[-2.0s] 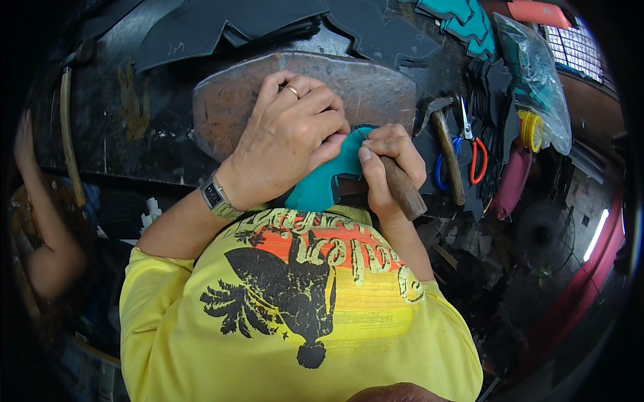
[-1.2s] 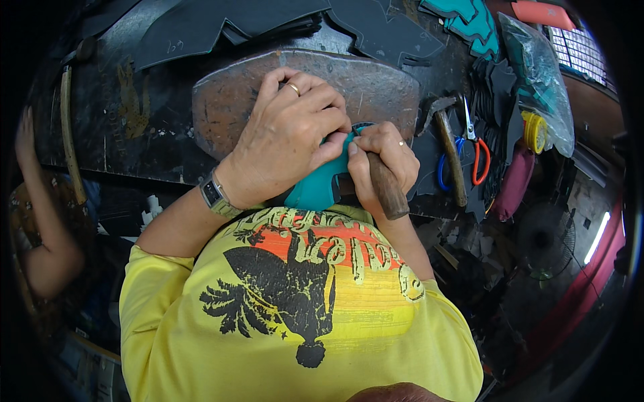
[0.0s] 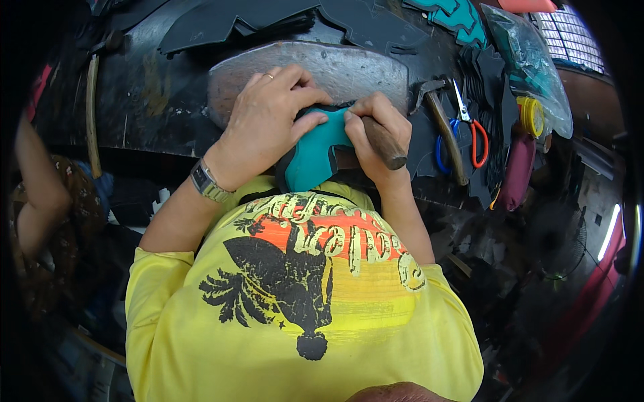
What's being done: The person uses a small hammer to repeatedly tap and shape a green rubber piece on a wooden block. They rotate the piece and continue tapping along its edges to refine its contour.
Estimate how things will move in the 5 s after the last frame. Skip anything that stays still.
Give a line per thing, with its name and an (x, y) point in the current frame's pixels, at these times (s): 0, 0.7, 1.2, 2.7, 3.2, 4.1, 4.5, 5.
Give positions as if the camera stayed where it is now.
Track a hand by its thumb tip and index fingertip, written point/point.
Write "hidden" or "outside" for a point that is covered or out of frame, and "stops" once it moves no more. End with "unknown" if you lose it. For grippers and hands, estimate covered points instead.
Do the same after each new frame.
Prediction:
wooden-handled awl: (376, 138) (376, 132) (391, 141) (369, 149) (385, 147) (385, 146) (366, 154) (387, 148)
left hand: (319, 119)/(324, 97) (331, 113)/(330, 91) (328, 120)/(334, 106) (330, 121)/(331, 105) (327, 126)/(329, 112) (330, 123)/(329, 112) (326, 123)/(326, 110) (320, 123)/(320, 109)
right hand: (348, 114)/(355, 114) (348, 112)/(355, 111) (359, 119)/(363, 115) (342, 125)/(349, 121) (347, 125)/(351, 120) (347, 129)/(352, 124) (339, 129)/(344, 127) (347, 129)/(350, 123)

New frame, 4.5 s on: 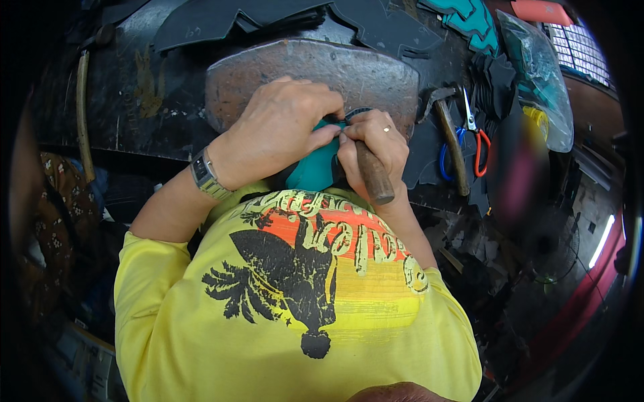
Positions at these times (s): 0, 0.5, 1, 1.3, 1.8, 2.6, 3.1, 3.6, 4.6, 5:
teal and black shoe upper piece: (322, 153) (326, 150) (324, 148) (324, 150) (327, 148) (335, 146) (340, 142) (345, 140) (342, 144) (349, 141)
wooden-handled awl: (370, 166) (393, 162) (387, 165) (379, 166) (397, 159) (426, 152) (459, 151) (425, 184) (423, 198) (447, 170)
small hammer with dark wooden handle: (451, 136) (451, 136) (451, 136) (451, 136) (451, 136) (451, 136) (448, 124) (407, 126) (399, 133) (444, 129)
right hand: (343, 138)/(350, 137) (352, 139)/(356, 134) (347, 141)/(352, 138) (344, 142)/(350, 138) (356, 134)/(368, 127) (387, 139)/(403, 115) (443, 139)/(463, 136) (408, 153)/(422, 129) (395, 163)/(407, 135) (436, 140)/(453, 121)

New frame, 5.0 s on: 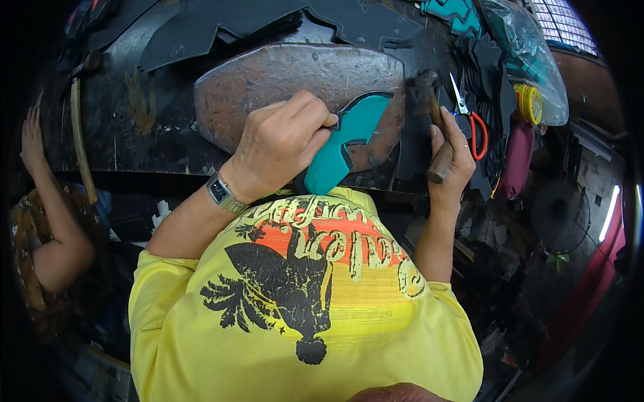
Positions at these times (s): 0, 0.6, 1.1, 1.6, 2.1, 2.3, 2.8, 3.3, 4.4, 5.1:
teal and black shoe upper piece: (340, 138) (332, 146) (328, 144) (321, 145) (316, 145) (310, 144) (307, 144) stops
wooden-handled awl: (444, 157) (372, 166) (360, 173) (347, 183) (339, 193) (332, 194) (324, 196) stops
left hand: (326, 130)/(325, 123) (319, 131)/(323, 122) (312, 128)/(312, 118) (305, 122)/(305, 112) (293, 123)/(296, 113) (292, 121)/(292, 109) (295, 126)/(283, 116) (287, 126)/(286, 112) (287, 118)/(283, 111) (289, 116)/(284, 109)
right hand: (429, 128)/(444, 107) (339, 141)/(341, 130) (331, 144)/(336, 133) (329, 158)/(330, 143) (325, 171)/(325, 153) (323, 175)/(323, 155) (317, 175)/(320, 158) stops

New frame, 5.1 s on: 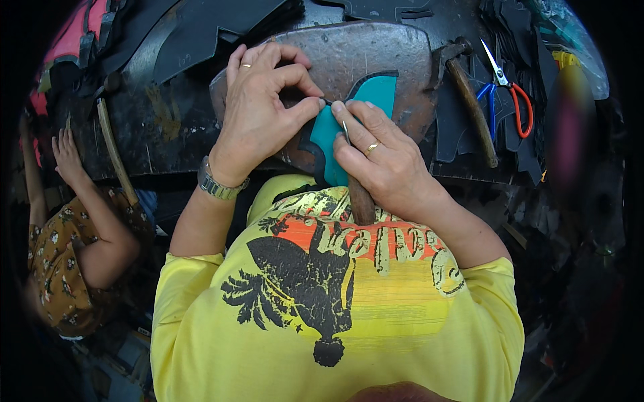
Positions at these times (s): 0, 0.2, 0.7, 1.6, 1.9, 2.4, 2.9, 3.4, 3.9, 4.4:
teal and black shoe upper piece: (330, 127) (327, 128) (326, 127) (328, 127) (328, 126) (326, 127) (329, 127) (340, 128) (349, 116) (342, 123)
wooden-handled awl: (357, 183) (356, 181) (349, 180) (350, 180) (349, 180) (343, 178) (352, 180) (410, 145) (493, 130) (384, 143)
left hand: (312, 102)/(306, 96) (311, 101)/(305, 95) (309, 101)/(299, 95) (311, 93)/(302, 86) (316, 96)/(305, 88) (317, 94)/(307, 85) (316, 98)/(307, 89) (320, 95)/(315, 80) (332, 94)/(321, 86) (327, 96)/(322, 86)
right hand: (347, 160)/(345, 140) (347, 161)/(345, 141) (345, 165)/(337, 138) (343, 162)/(339, 138) (345, 160)/(339, 140) (340, 161)/(334, 138) (347, 158)/(344, 139) (356, 141)/(356, 109) (468, 101)/(483, 91) (363, 128)/(357, 115)

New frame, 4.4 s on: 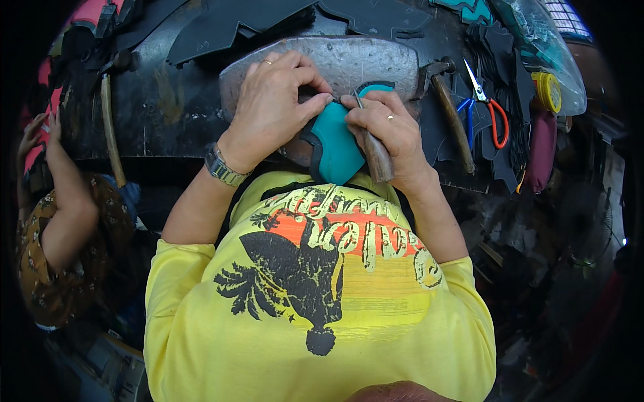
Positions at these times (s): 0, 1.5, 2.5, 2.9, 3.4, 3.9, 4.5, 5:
teal and black shoe upper piece: (335, 126) (323, 70) (327, 72) (330, 72) (333, 70) (330, 73) (329, 65) (331, 56)
wooden-handled awl: (372, 146) (497, 153) (407, 184) (419, 174) (431, 169) (444, 141) (446, 142) (465, 125)
small hammer with dark wooden handle: (451, 114) (490, 97) (386, 129) (409, 108) (413, 117) (436, 95) (442, 100) (438, 95)
left hand: (323, 100)/(319, 91) (326, 115)/(324, 103) (315, 97)/(315, 87) (319, 103)/(318, 90) (327, 111)/(334, 83) (324, 105)/(333, 66) (318, 105)/(335, 61) (319, 83)/(348, 67)
right hand: (353, 132)/(350, 118) (463, 122)/(486, 95) (382, 163)/(383, 128) (394, 145)/(403, 105) (409, 145)/(417, 105) (427, 121)/(444, 87) (433, 119)/(449, 90) (459, 109)/(472, 99)

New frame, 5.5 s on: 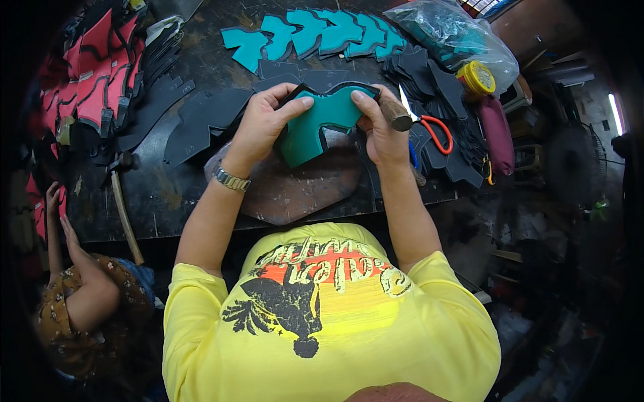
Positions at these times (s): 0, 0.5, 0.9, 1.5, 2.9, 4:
teal and black shoe upper piece: (318, 117) (311, 126) (313, 131) (320, 137) (325, 142) (299, 154)
wooden-handled awl: (391, 112) (382, 129) (383, 136) (390, 131) (395, 132) (382, 162)
left hand: (308, 97)/(311, 96) (298, 99)/(309, 104) (294, 105)/(305, 107) (297, 116)/(301, 116) (314, 154)/(314, 139) (275, 167)/(273, 131)
right hand: (355, 94)/(354, 90) (349, 107)/(345, 102) (348, 113)/(345, 109) (359, 111)/(357, 111) (373, 138)/(359, 128) (348, 157)/(354, 136)

